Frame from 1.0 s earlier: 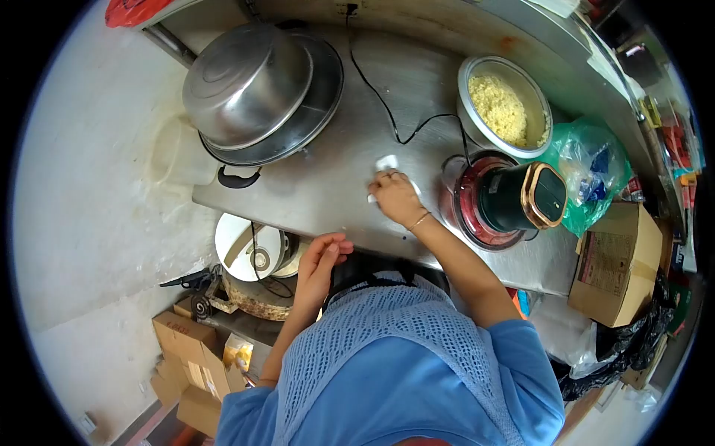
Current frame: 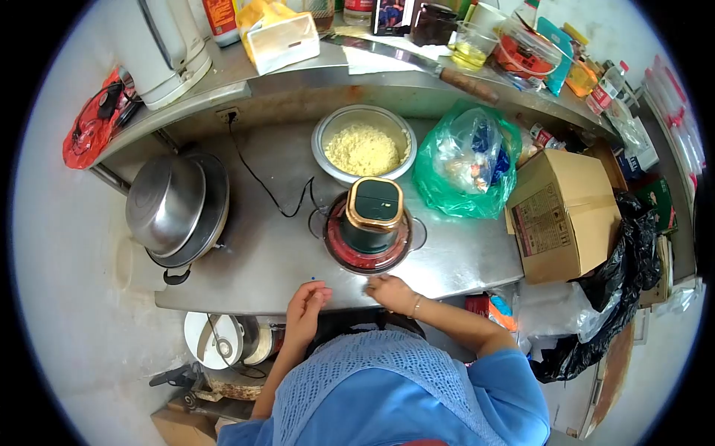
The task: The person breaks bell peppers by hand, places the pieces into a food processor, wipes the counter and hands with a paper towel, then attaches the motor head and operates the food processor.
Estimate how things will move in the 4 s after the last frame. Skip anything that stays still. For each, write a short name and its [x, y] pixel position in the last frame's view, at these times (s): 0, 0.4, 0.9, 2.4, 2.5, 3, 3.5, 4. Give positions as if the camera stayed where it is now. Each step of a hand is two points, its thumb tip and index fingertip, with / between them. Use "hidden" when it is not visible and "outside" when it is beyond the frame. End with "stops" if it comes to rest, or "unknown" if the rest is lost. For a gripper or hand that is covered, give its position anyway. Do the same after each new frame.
crumpled white paper towel: [416, 235] [474, 232] [478, 173] [498, 158] stops
left hand: [318, 293]/[323, 284] [367, 291]/[369, 281] [364, 295]/[363, 285] [378, 201]/[376, 186] stops
right hand: [377, 297]/[369, 292] [473, 234]/[470, 226] [482, 162]/[485, 153] [382, 203]/[382, 179] stops

